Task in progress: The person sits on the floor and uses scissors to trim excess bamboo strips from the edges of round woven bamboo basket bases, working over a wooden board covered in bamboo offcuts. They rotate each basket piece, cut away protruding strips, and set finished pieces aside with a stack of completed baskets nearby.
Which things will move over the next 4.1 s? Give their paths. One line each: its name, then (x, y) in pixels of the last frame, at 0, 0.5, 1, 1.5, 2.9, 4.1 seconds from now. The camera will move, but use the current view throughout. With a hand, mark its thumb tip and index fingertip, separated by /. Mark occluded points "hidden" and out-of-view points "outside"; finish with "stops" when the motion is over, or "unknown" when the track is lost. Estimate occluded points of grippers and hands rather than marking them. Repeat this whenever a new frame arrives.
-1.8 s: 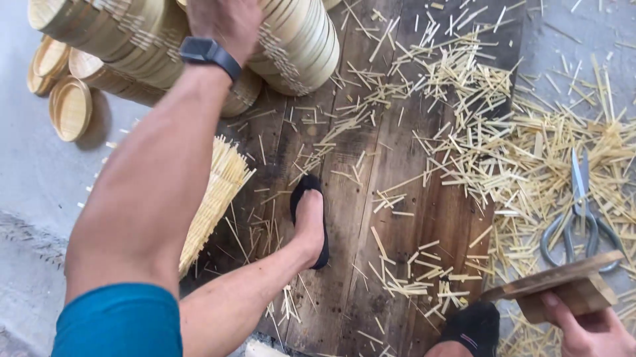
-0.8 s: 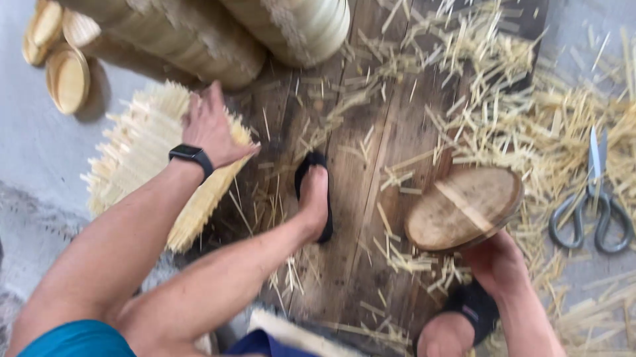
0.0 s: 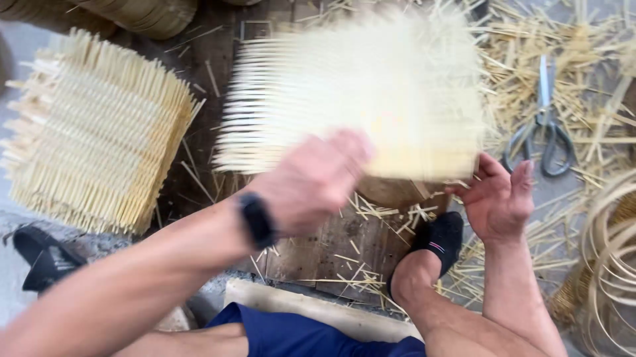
woven bamboo mat: (358, 99) (414, 157) (429, 147) (436, 150) stops
thin bamboo hoop: hidden outside outside outside (468, 221) (435, 150)
left hand: (343, 166)/(366, 144) (352, 150)/(344, 139) (368, 144)/(358, 129) (464, 109)/(459, 100) (425, 119)/(432, 144) (373, 135)/(380, 124)
right hand: (529, 158)/(471, 151) (460, 178)/(470, 163) outside outside (562, 158)/(551, 184) (491, 169)/(501, 165)

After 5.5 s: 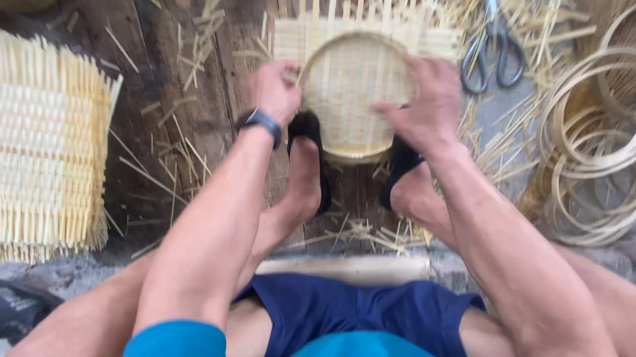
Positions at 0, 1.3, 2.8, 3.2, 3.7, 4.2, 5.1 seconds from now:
large metal scissors: (493, 28) (493, 28) (493, 28) (493, 28) (493, 28) (493, 28) (440, 63)
woven bamboo mat: (358, 89) (375, 101) (356, 99) (350, 110) (339, 113) (347, 104) (347, 69)
thin bamboo hoop: (358, 95) (371, 102) (355, 101) (349, 113) (338, 114) (346, 106) (345, 67)
left hand: (293, 85)/(298, 68) (371, 42)/(373, 38) (354, 44)/(356, 46) (342, 47)/(336, 59) (304, 50)/(300, 68) (327, 44)/(325, 67) (366, 107)/(334, 38)
right hand: (372, 108)/(406, 57) (360, 163)/(369, 169) (370, 61)/(381, 30) (372, 56)/(368, 69) (315, 52)/(331, 64) (499, 35)/(502, 29) (434, 102)/(455, 86)

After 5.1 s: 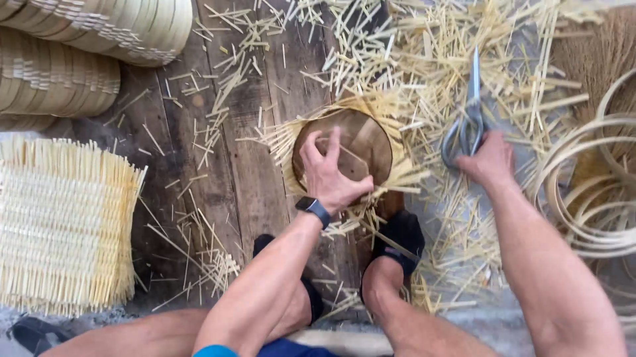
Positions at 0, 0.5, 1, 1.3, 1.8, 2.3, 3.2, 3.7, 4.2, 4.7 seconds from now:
round wooden mold with handle: (344, 151) (360, 156) (355, 151) (356, 154) (368, 160) (368, 160) (363, 152) (366, 159) (367, 158) (363, 166)
large metal scissors: (472, 114) (536, 148) (422, 173) (448, 158) (427, 142) (424, 136) (432, 137) (432, 133) (419, 129) (428, 142)
woven bamboo mat: (344, 154) (361, 160) (355, 153) (356, 154) (368, 160) (368, 162) (359, 153) (364, 156) (365, 156) (361, 164)
thin bamboo hoop: (344, 151) (360, 156) (355, 151) (356, 154) (368, 160) (366, 160) (363, 152) (366, 159) (367, 158) (361, 166)
left hand: (369, 183)/(330, 128) (366, 199)/(377, 151) (367, 175)/(364, 127) (361, 175)/(368, 132) (363, 181)/(358, 129) (345, 179)/(376, 132) (376, 181)/(349, 128) (361, 200)/(376, 140) (366, 186)/(352, 132) (345, 191)/(374, 144)
right hand: (462, 160)/(487, 141) (470, 173)/(484, 172) (400, 186)/(409, 200) (436, 180)/(468, 166) (435, 160)/(465, 149) (449, 143)/(464, 148) (461, 147)/(473, 154) (448, 149)/(475, 140) (440, 146)/(458, 128) (456, 148)/(467, 153)

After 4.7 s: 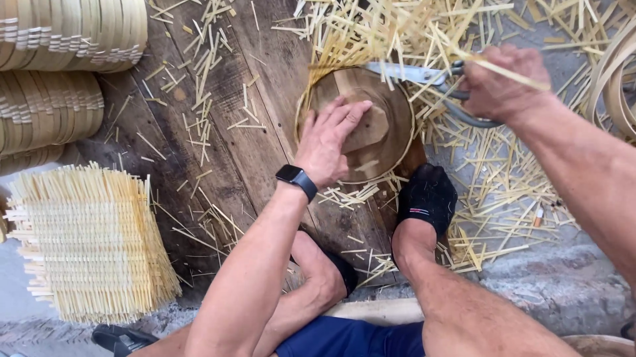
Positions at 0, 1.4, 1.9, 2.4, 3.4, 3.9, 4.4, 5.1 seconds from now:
round wooden mold with handle: (360, 124) (343, 127) (350, 134) (357, 132) (369, 137) (367, 123) (384, 112) (473, 115)
large metal scissors: (437, 78) (413, 78) (406, 88) (472, 43) (467, 47) stops
woven bamboo mat: (358, 122) (341, 127) (349, 134) (356, 132) (368, 138) (366, 124) (363, 102) (335, 125)
thin bamboo hoop: (358, 124) (341, 127) (349, 134) (356, 132) (368, 138) (366, 124) (371, 108) (335, 125)
left hand: (345, 156)/(367, 97) (365, 149)/(338, 95) (352, 158)/(367, 104) (329, 73)/(315, 69) (320, 132)/(314, 127) (335, 158)/(341, 154) (340, 165)/(328, 136) (275, 109)/(285, 116)
right hand: (473, 79)/(488, 83) (430, 102)/(467, 58) (433, 97)/(456, 72) (468, 100)/(500, 65) (418, 143)/(423, 142) (407, 143)/(407, 145) (392, 152)/(433, 102) (519, 144)/(471, 108)

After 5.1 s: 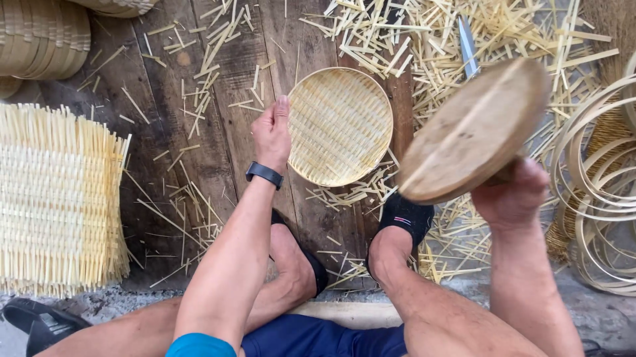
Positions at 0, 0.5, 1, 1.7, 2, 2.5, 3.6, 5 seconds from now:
round wooden mold with handle: (475, 131) (449, 146) (371, 139) (383, 128) (365, 119) (346, 104) hidden hidden
woven bamboo mat: (338, 127) (323, 79) hidden hidden hidden hidden hidden hidden
thin bamboo hoop: (338, 127) (323, 79) hidden hidden hidden hidden hidden hidden
woven bamboo mat: (55, 198) (55, 198) (55, 198) (55, 198) (28, 218) outside (341, 103) (360, 157)
left hand: (286, 100)/(290, 110) (307, 142)/(318, 120) outside unknown
right hand: (512, 159)/(470, 127) (492, 161)/(457, 118) (446, 145)/(421, 144) (422, 151)/(413, 151) (395, 153)/(388, 159) (417, 127)/(404, 139) (589, 110)/(618, 113) (484, 264)/(518, 253)

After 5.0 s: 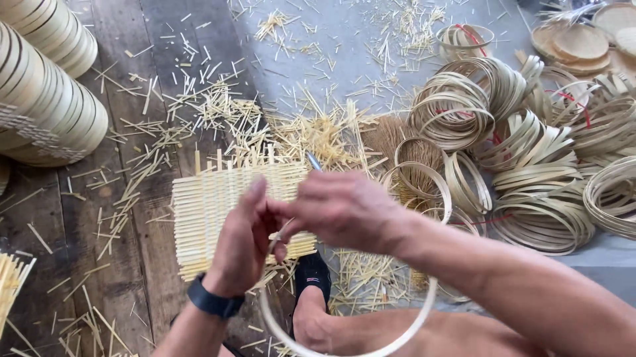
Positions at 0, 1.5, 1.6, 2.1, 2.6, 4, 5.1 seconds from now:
thin bamboo hoop: (348, 293) (267, 218) (265, 223) (246, 226) (245, 227) (250, 217) (250, 247)
left hand: (271, 186)/(288, 212) (211, 196)/(212, 211) (202, 201)/(210, 215) (195, 232)/(193, 230) (198, 241)/(196, 238) (238, 186)/(237, 178) (238, 203)/(239, 211)
right hand: (291, 220)/(300, 208) (322, 181)/(318, 206) (316, 185)/(317, 209) (286, 212)/(285, 202) (287, 215)/(287, 207) (233, 283)/(222, 241) (252, 200)/(257, 207)

